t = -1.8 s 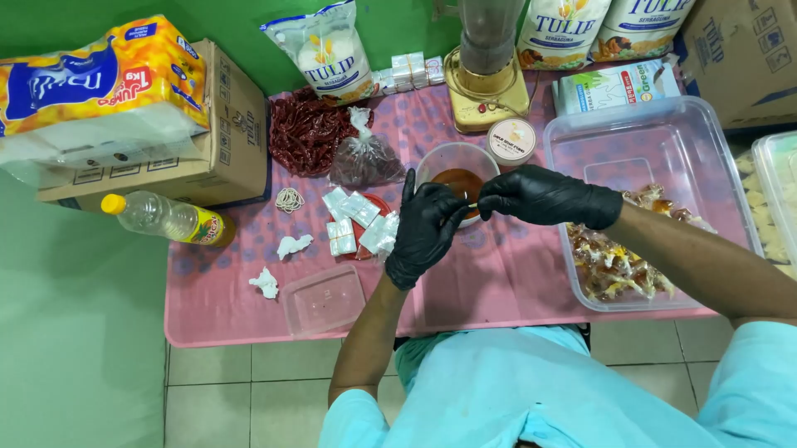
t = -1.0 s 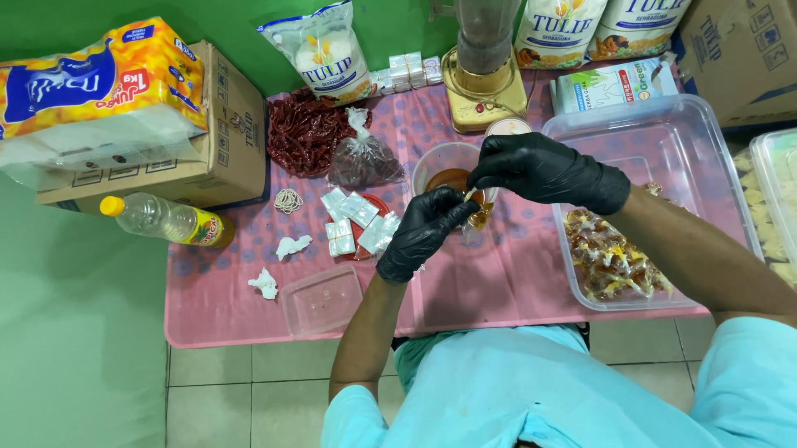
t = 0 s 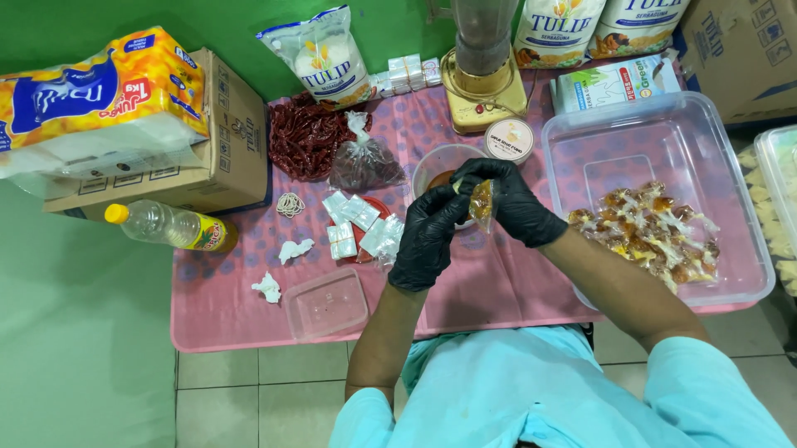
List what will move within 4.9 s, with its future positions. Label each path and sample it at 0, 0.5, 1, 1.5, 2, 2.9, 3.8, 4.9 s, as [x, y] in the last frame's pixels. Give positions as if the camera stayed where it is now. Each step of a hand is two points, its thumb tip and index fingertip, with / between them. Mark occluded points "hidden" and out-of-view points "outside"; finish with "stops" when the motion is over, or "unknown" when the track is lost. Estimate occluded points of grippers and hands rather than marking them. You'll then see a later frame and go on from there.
small sauce-filled plastic bag: [481, 200] [456, 172] [445, 166] [439, 164] [446, 164] [466, 199] [464, 202] [480, 195]
left hand: [469, 192]/[464, 186] [447, 173]/[439, 172] [442, 163]/[434, 163] [442, 160]/[434, 154] [448, 168]/[443, 163] [462, 189]/[456, 185] stops
right hand: [463, 183]/[459, 168] [443, 187]/[447, 181] [448, 176]/[447, 174] [452, 172]/[445, 170] [453, 168]/[460, 166] [461, 179]/[452, 175] [458, 188]/[458, 183] [457, 188]/[467, 187]

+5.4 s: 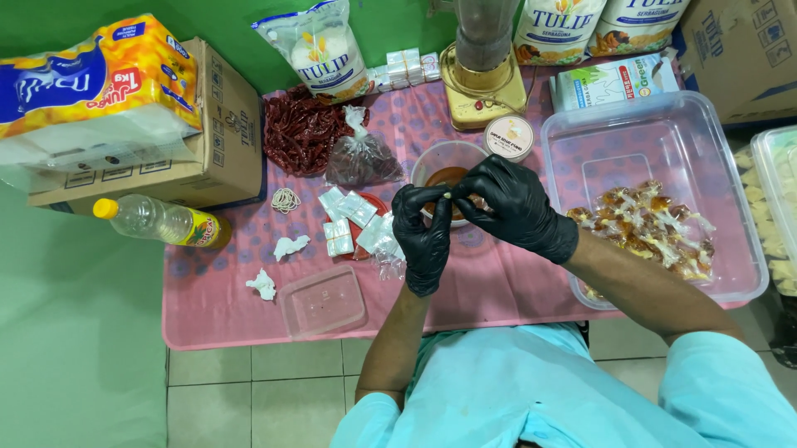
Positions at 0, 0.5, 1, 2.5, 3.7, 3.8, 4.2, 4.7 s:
small sauce-filled plastic bag: [471, 203] [460, 215] [459, 210] [462, 216] [470, 200] [469, 201] [464, 204] [464, 207]
left hand: [449, 195]/[442, 190] [448, 202]/[445, 202] [451, 195]/[455, 196] [458, 192]/[459, 186] [466, 186]/[467, 183] [460, 185]/[462, 184] [461, 188]/[467, 176] [459, 188]/[466, 183]
right hand: [456, 192]/[461, 192] [458, 189]/[454, 185] [459, 187]/[462, 186] [462, 178]/[460, 179] [463, 162]/[465, 177] [462, 165]/[464, 177] [461, 167]/[469, 181] [460, 176]/[470, 188]

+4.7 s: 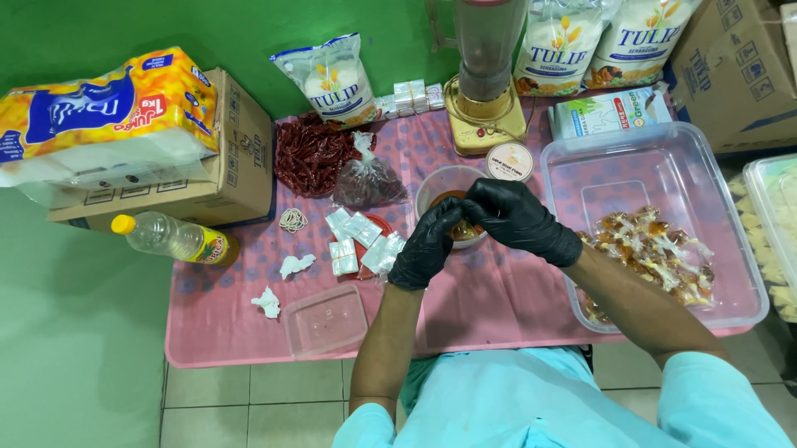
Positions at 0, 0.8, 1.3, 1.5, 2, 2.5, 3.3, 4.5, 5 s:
small sauce-filled plastic bag: [466, 228] [466, 228] [473, 224] [460, 226] [462, 231] [527, 198] hidden hidden hidden
small empty clear plastic bag: hidden hidden hidden hidden hidden hidden hidden [439, 224] [454, 213]
loose clear plastic bags: hidden hidden hidden hidden hidden hidden [403, 274] [416, 255] [423, 256]
left hand: [461, 209]/[468, 204] [463, 215]/[466, 210] [466, 212]/[467, 207] [471, 218]/[465, 213] [467, 218]/[468, 215] [421, 226]/[416, 205] [359, 256]/[360, 246] [418, 215]/[412, 213] [438, 214]/[431, 207]
right hand: [463, 198]/[472, 209] [464, 203]/[470, 212] [470, 194]/[472, 206] [470, 202]/[470, 214] [471, 200]/[470, 211] [554, 186]/[550, 195] [669, 231]/[694, 225] [429, 253]/[447, 185] [472, 195]/[470, 195]

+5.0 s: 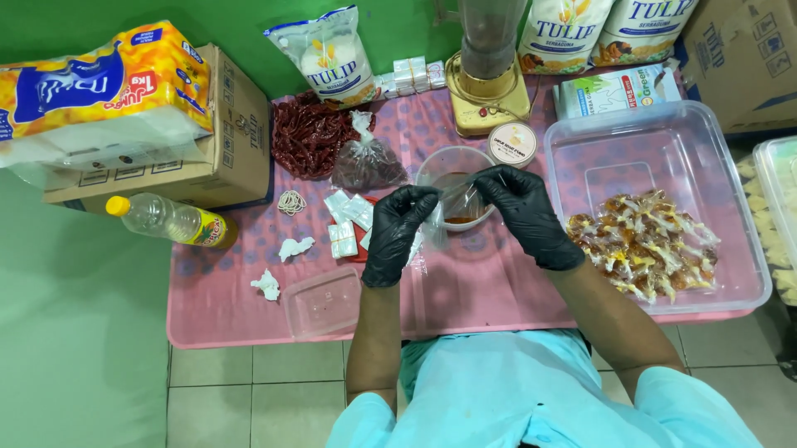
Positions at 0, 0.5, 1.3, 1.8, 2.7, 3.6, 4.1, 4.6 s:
small empty clear plastic bag: [457, 195] [467, 169] [457, 196] [468, 190] [462, 171] [457, 185] [490, 177] [502, 176]
loose clear plastic bags: [425, 239] [402, 259] hidden hidden hidden hidden hidden hidden
left hand: [440, 196]/[433, 189] [394, 229]/[378, 216] [437, 177]/[431, 177] [448, 168]/[439, 168] [465, 174]/[457, 174] [448, 172]/[446, 168] [491, 188]/[487, 175] [513, 183]/[497, 166]
right hand: [475, 177]/[473, 177] [501, 151]/[501, 160] [485, 192]/[483, 193] [506, 162]/[516, 137] [455, 176]/[460, 166] [466, 178]/[470, 176] [491, 177]/[490, 167] [504, 157]/[504, 154]

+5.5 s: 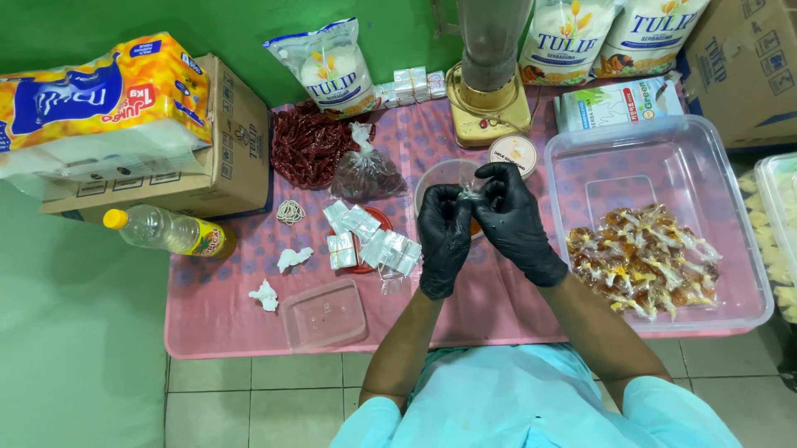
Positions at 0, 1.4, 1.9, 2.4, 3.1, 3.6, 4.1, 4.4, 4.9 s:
small empty clear plastic bag: [470, 193] [463, 205] [467, 202] [466, 204] [469, 211] [461, 205] [471, 212] [473, 206] [465, 209]
left hand: [465, 196]/[458, 191] [463, 201]/[452, 191] [455, 202]/[450, 201] [454, 204]/[451, 202] [458, 205]/[457, 198] [453, 200]/[447, 201] [463, 210]/[459, 197] [482, 225]/[461, 174] [475, 214]/[467, 198]
right hand: [475, 195]/[480, 169] [470, 206]/[468, 204] [496, 193]/[499, 167] [470, 228]/[482, 221] [472, 236]/[485, 225] [482, 231]/[477, 207] [481, 229]/[492, 224] [479, 220]/[486, 219] [477, 204]/[480, 185]

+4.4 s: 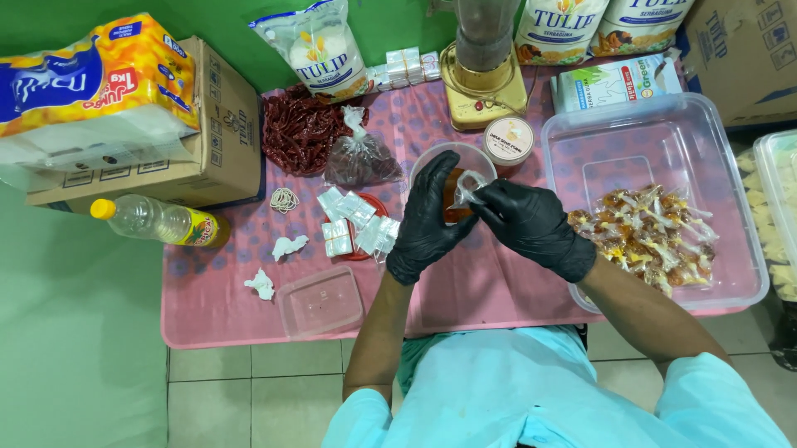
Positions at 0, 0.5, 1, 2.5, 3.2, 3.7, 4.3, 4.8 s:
small empty clear plastic bag: [468, 189] [460, 193] [465, 199] [453, 201] [451, 204] [433, 198] [425, 197] [422, 197]
metal spoon: hidden hidden hidden hidden hidden [479, 186] [459, 186] [444, 185]
left hand: [478, 209]/[456, 157] [471, 198]/[463, 182] [484, 201]/[470, 178] [470, 199]/[465, 189] [472, 202]/[468, 193] [452, 193]/[442, 185] [443, 192]/[432, 186] [441, 192]/[430, 187]
right hand: [474, 204]/[481, 202] [472, 187]/[475, 167] [471, 184]/[471, 176] [468, 221]/[459, 208] [472, 209]/[460, 198] [485, 187]/[489, 178] [473, 163]/[481, 162] [446, 189]/[447, 183]

